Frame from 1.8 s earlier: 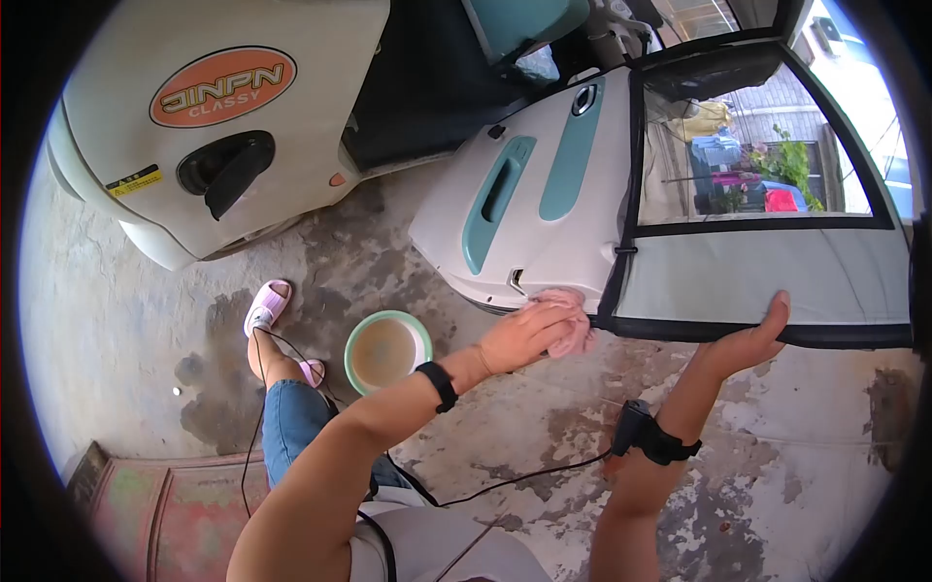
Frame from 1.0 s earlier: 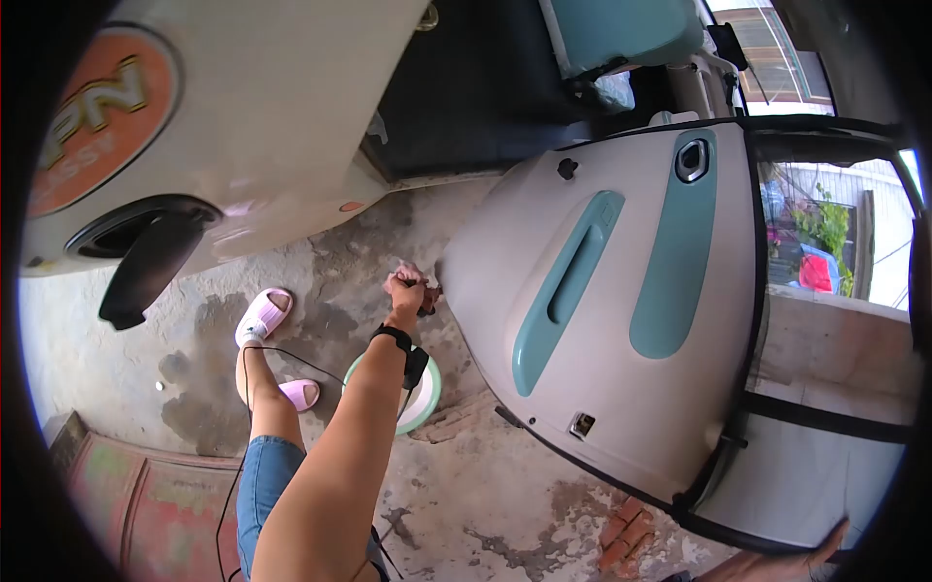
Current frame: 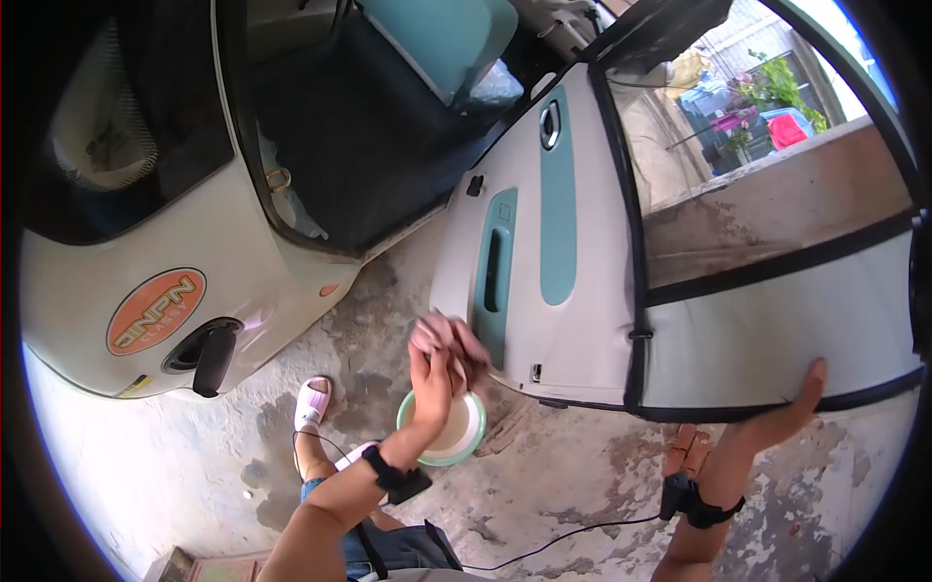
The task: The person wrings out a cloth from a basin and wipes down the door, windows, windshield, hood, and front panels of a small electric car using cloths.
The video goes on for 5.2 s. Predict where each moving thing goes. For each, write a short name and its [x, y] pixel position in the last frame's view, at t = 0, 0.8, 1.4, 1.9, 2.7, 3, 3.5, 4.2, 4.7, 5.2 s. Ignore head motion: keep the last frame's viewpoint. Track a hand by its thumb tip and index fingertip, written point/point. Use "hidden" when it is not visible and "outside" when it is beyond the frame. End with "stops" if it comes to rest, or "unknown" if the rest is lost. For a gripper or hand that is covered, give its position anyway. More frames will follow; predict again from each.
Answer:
pink cloth: [454, 346] [333, 453] [365, 496] [376, 548] hidden hidden hidden hidden hidden hidden
dark gray cloth: [408, 384] [328, 496] [344, 542] outside hidden outside [296, 379] stops
white rear car door: [629, 240] [666, 209] [516, 85] stops
left hand: [441, 346]/[441, 333] [318, 456]/[321, 450] [328, 497]/[341, 470] [314, 566]/[321, 530] unknown
right hand: [817, 363]/[807, 337] [802, 327]/[815, 304] [446, 515]/[439, 433] [416, 511]/[394, 492] unknown

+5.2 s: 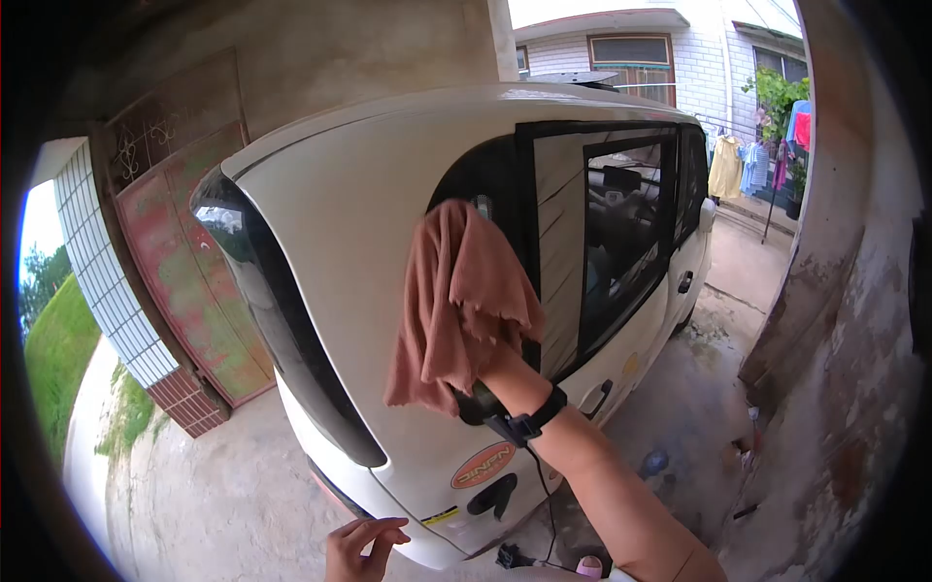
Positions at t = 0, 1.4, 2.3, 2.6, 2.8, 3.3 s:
pink cloth: [454, 298] [394, 418] [558, 518] [646, 562] outside outside
left hand: [389, 535]/[401, 521] [345, 560]/[355, 557] [509, 567]/[513, 567] [512, 570]/[509, 573] [506, 571]/[506, 570] [517, 557]/[513, 555]
right hand: [422, 313]/[431, 266] [379, 398]/[375, 371] [575, 547]/[570, 527] outside/[637, 579] outside outside

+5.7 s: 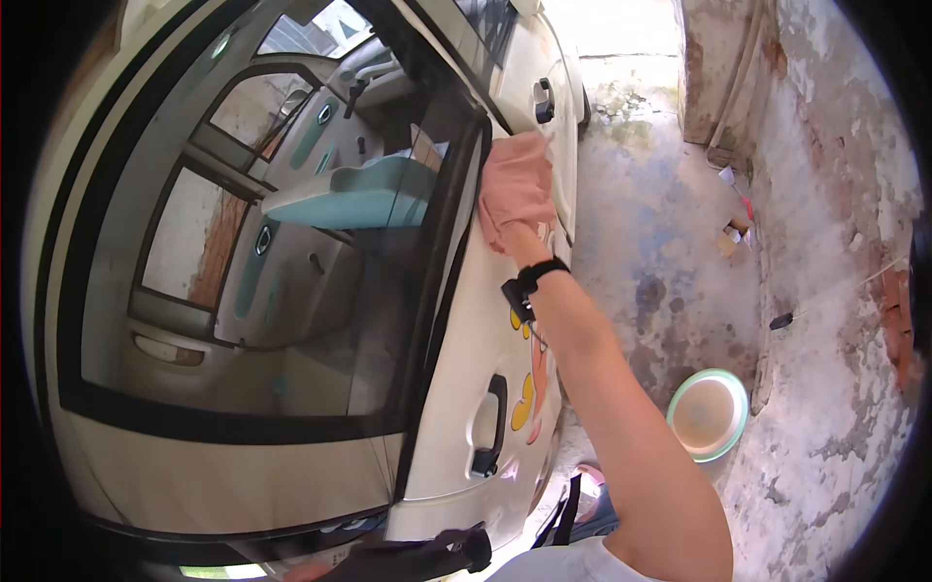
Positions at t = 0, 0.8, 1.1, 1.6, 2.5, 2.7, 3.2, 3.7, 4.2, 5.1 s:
pink cloth: [517, 186] [496, 187] [480, 299] [489, 169] [426, 379] [415, 350] [400, 352] [462, 154] [488, 189] [460, 487]
dark gray cloth: [415, 557] [487, 419] [467, 416] [492, 421] [488, 443] [487, 447] [483, 480] [411, 493] [407, 557] outside
left hand: [343, 571]/[315, 553] [446, 413]/[429, 391] [426, 439]/[408, 411] [448, 449]/[427, 416] [460, 465]/[432, 428] [456, 466]/[430, 427] [437, 459]/[416, 420] [350, 545]/[317, 517] outside outside
right hand: [505, 168]/[528, 160] [480, 196]/[487, 175] [462, 292]/[451, 271] [469, 169]/[468, 164] [418, 387]/[408, 366] [402, 341]/[395, 318] [388, 323]/[395, 302] [448, 175]/[459, 167] [487, 187]/[494, 182] [429, 463]/[436, 447]

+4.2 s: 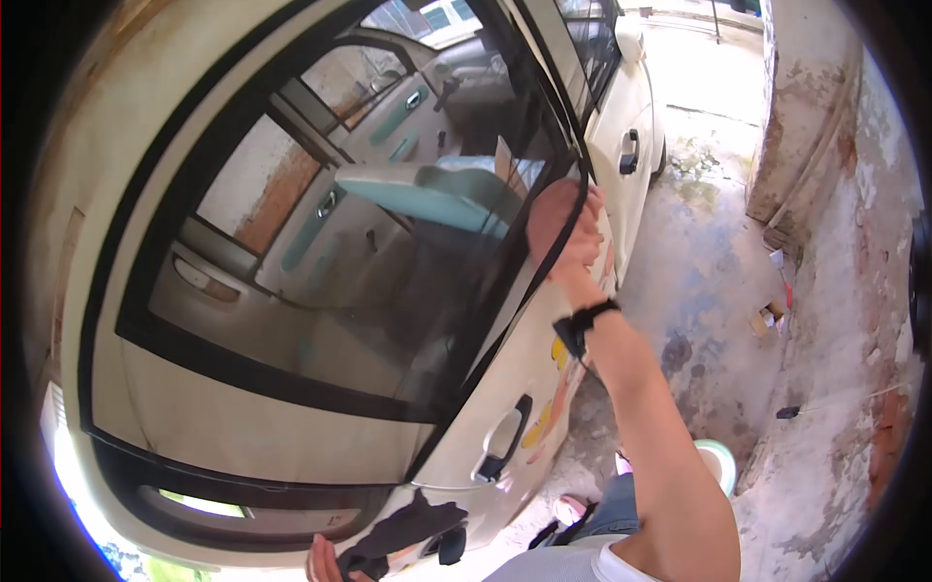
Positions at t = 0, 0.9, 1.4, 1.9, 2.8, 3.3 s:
pink cloth: [564, 226] [465, 484] [410, 538] [458, 499] [392, 563] [151, 472]
dark gray cloth: [400, 534] [350, 576] outside outside outside outside
left hand: [348, 571]/[326, 542] outside/[283, 568] outside outside outside outside
right hand: [563, 224]/[570, 220] [443, 455]/[456, 443] [420, 509]/[418, 520] [439, 515]/[425, 498] [396, 556]/[376, 559] [125, 460]/[78, 418]

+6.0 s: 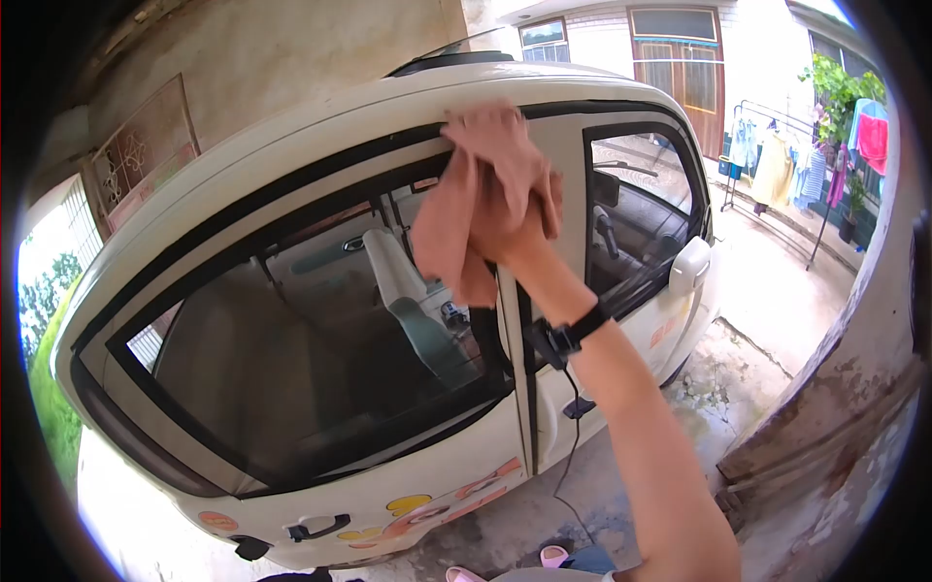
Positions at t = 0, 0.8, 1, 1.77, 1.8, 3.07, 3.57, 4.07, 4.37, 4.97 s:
pink cloth: hidden [368, 184] [371, 203] [529, 411] [532, 417] hidden [640, 335] [642, 339] [649, 346] [730, 305]
dark gray cloth: hidden [307, 581] outside outside outside hidden [435, 469] [424, 452] [628, 339] [677, 325]

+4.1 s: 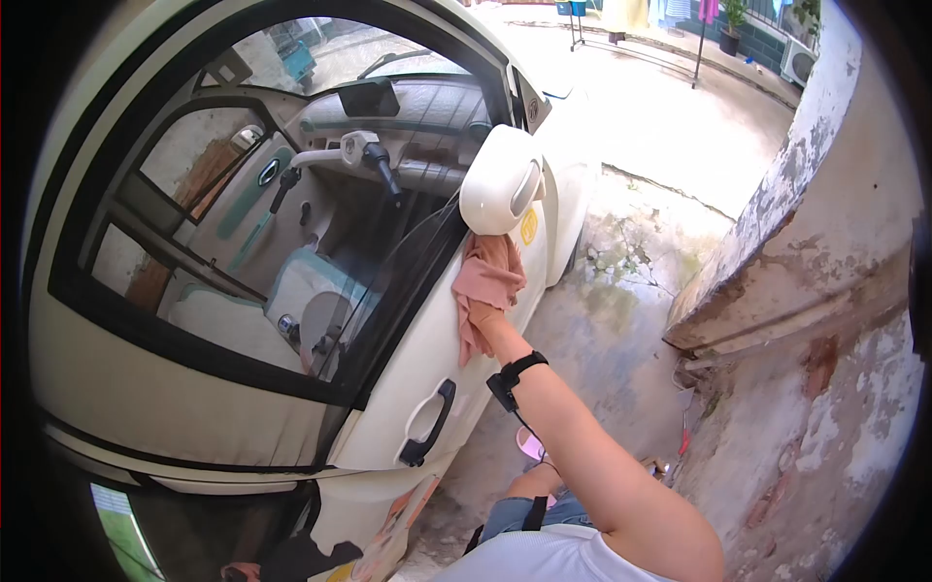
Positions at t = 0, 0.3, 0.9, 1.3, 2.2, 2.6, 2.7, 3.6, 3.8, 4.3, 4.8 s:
pink cloth: [488, 284] [496, 300] [601, 212] [622, 188] [606, 302] [641, 269] [640, 273] [678, 281] [678, 278] [662, 266] [627, 262]
dark gray cloth: [303, 557] [377, 449] [512, 286] [503, 286] [475, 288] [413, 391] [398, 386] [485, 257] [493, 249] [431, 363] [427, 371]
left hand: outside/[238, 580] [307, 434]/[331, 425] [494, 231]/[465, 225] [566, 229]/[531, 235] [476, 293]/[442, 273] [390, 388]/[351, 381] [437, 341]/[377, 335] [492, 247]/[476, 226] [495, 229]/[484, 216] [436, 353]/[397, 349] [419, 349]/[397, 387]
right hand: [465, 269]/[466, 257] [499, 276]/[491, 268] [610, 213]/[608, 214] [624, 194]/[629, 195] [586, 296]/[569, 290] [622, 288]/[617, 283] [620, 289]/[616, 287] [671, 272]/[661, 270] [671, 272]/[660, 271] [658, 267]/[646, 262] [628, 254]/[623, 255]

